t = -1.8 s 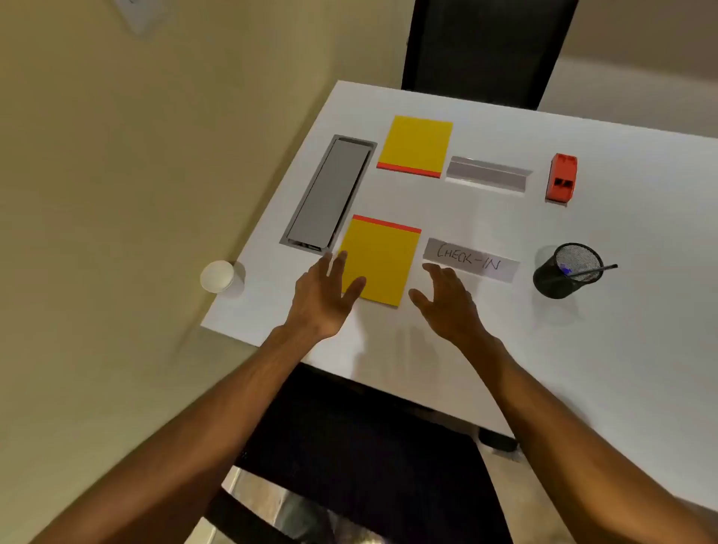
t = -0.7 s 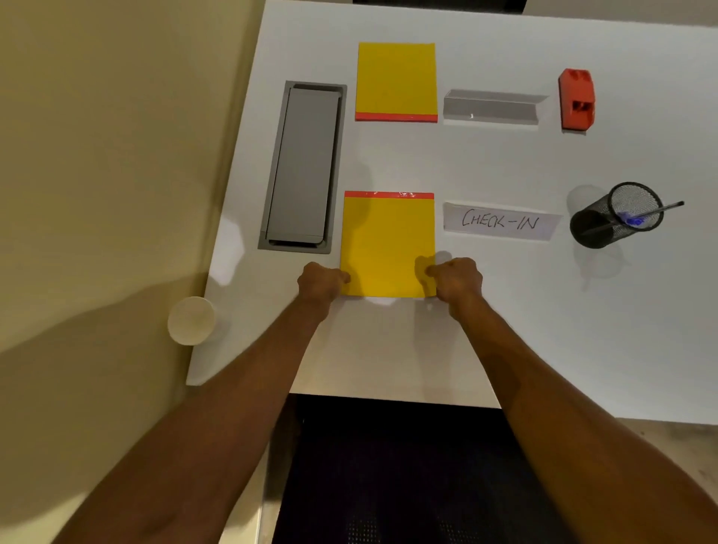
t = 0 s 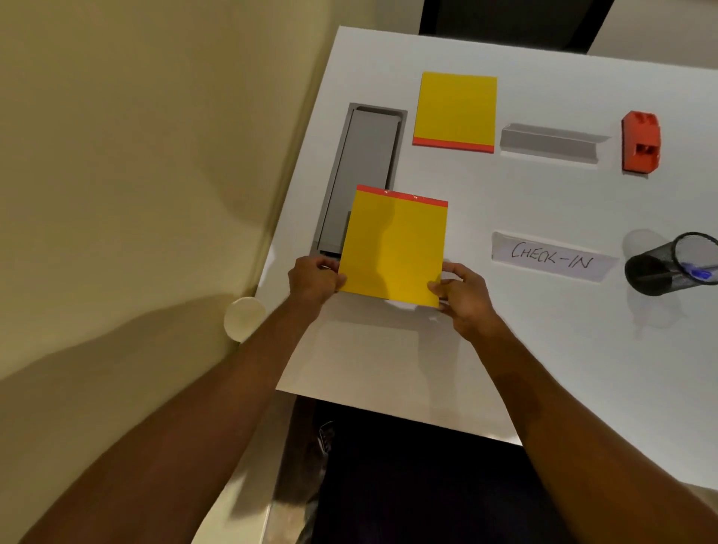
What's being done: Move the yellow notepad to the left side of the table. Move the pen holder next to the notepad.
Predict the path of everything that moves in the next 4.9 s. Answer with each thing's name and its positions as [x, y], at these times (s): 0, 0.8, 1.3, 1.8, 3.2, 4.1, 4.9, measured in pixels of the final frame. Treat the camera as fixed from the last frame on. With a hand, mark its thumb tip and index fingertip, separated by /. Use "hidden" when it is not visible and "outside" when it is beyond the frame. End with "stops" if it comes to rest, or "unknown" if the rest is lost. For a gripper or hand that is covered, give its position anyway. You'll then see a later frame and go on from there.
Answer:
yellow notepad with red binding: [394, 247] [325, 248] [320, 248] [317, 248] [324, 255] stops
left hand: [345, 282]/[340, 270] [318, 290]/[307, 246] [312, 291]/[303, 247] [310, 293]/[301, 248] [467, 324]/[455, 269] [683, 429]/[650, 355] [619, 352]/[602, 304]
right hand: [433, 287]/[433, 266] [349, 280]/[359, 268] [351, 278]/[356, 265] [349, 280]/[355, 266] [525, 341]/[553, 306] outside [669, 320]/outside

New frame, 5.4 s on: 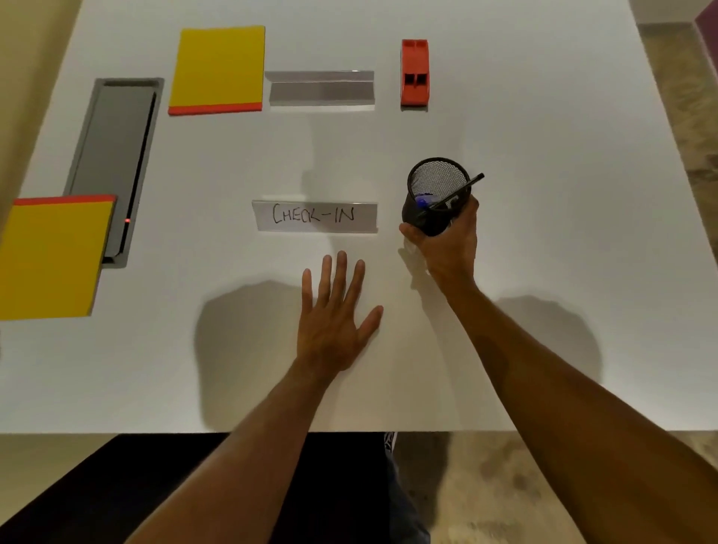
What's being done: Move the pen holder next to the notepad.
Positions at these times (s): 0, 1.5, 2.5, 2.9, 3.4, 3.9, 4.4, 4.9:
black mesh pen holder: [435, 196] [106, 255] outside outside outside outside stops
left hand: [378, 307]/[356, 262] [130, 288]/[59, 248] [43, 208]/outside [35, 173]/outside [40, 165]/outside [20, 177]/outside [57, 272]/[27, 239] [47, 372]/[22, 276]
right hand: [402, 225]/[455, 193] [120, 300]/[113, 232] [144, 233]/[163, 194] [143, 233]/[160, 193] [144, 234]/[161, 194] [143, 234]/[161, 193] [148, 267]/[166, 224] [177, 375]/[208, 298]

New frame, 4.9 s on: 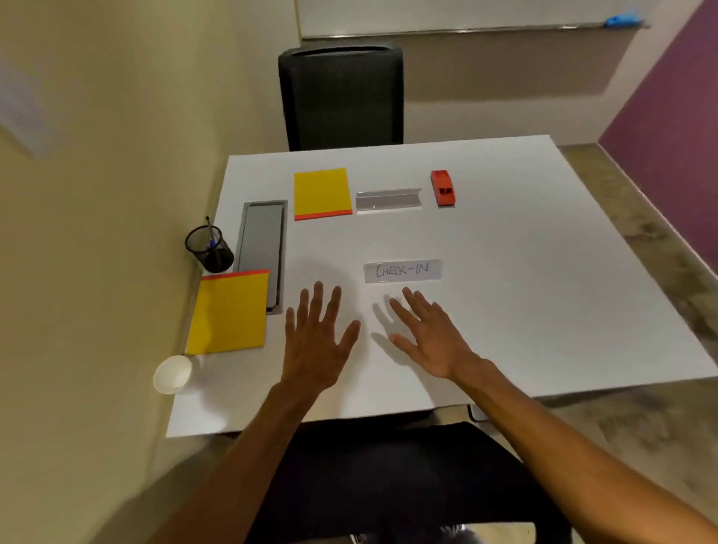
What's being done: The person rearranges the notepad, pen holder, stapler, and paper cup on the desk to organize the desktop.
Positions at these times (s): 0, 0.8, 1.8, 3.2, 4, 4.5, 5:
left hand: [356, 322]/[334, 284] outside outside outside [651, 21]/[632, 10] [588, 2]/outside outside
right hand: [394, 334]/[396, 299] outside outside outside [643, 32]/[629, 17] [581, 8]/outside outside

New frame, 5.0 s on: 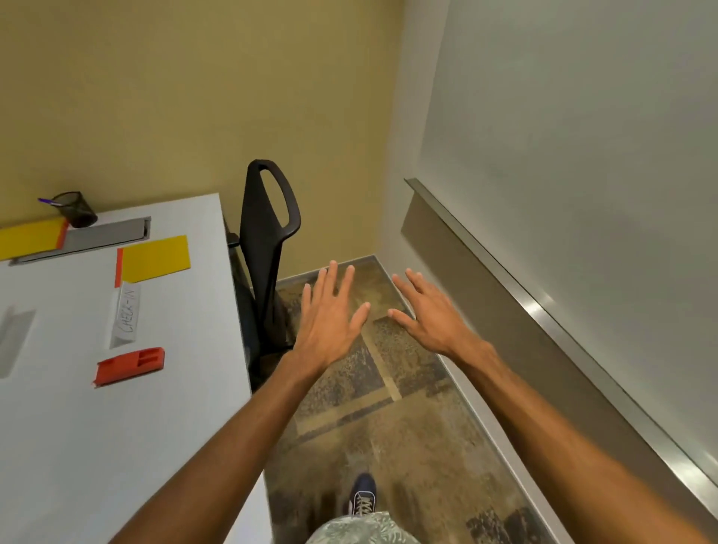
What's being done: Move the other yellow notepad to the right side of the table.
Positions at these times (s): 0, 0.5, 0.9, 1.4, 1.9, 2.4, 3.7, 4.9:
yellow notepad with red binding: [154, 260] [154, 260] [154, 260] [154, 260] [154, 260] [154, 260] [159, 240] [186, 215]
left hand: [366, 300]/[347, 263] [310, 221]/[289, 195] [274, 176]/[248, 159] [246, 163]/[217, 151] [193, 183]/[162, 183] [179, 215]/[156, 230] [175, 244]/[173, 246] [192, 214]/[195, 213]
right hand: [391, 309]/[397, 273] [334, 219]/[333, 195] [294, 173]/[284, 155] [256, 156]/[241, 143] [202, 171]/[184, 164] [174, 210]/[164, 214] [175, 217]/[166, 218] [200, 195]/[199, 196]

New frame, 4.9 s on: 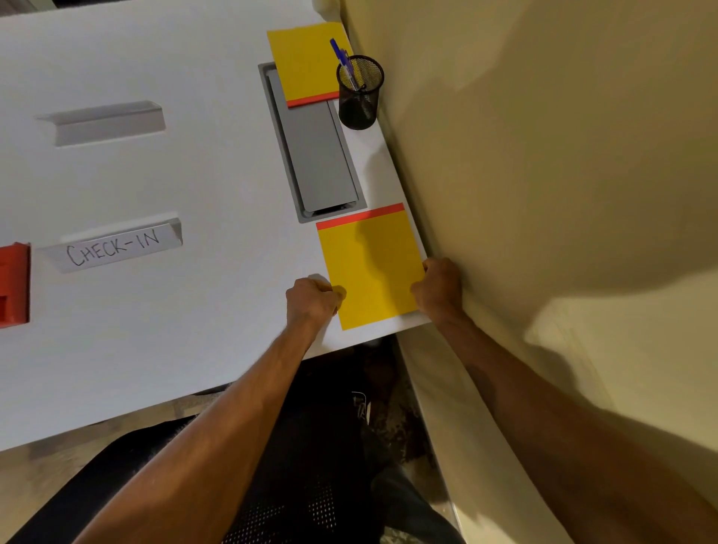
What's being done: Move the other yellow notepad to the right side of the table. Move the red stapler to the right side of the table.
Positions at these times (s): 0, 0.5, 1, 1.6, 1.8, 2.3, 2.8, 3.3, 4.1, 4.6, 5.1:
red stapler: [12, 285] [12, 285] [12, 285] [12, 285] [12, 285] [2, 281] [5, 281] [205, 227] [367, 158] [371, 161] [358, 149]
left hand: [342, 290]/[337, 299] [333, 279]/[313, 270] [184, 285]/[138, 268] [18, 321]/outside [22, 317]/outside [10, 307]/outside [15, 312]/outside [207, 277]/[173, 245] [294, 220]/[267, 190] [295, 220]/[268, 189] [289, 217]/[267, 187]
right hand: [420, 286]/[419, 283] [396, 275]/[404, 254] [245, 283]/[250, 253] [105, 329]/[92, 291] [107, 333]/[99, 291] [105, 328]/[94, 289] [72, 301]/[91, 274] [173, 231]/[214, 227] [346, 162]/[376, 139] [352, 166]/[383, 138] [350, 161]/[371, 133]

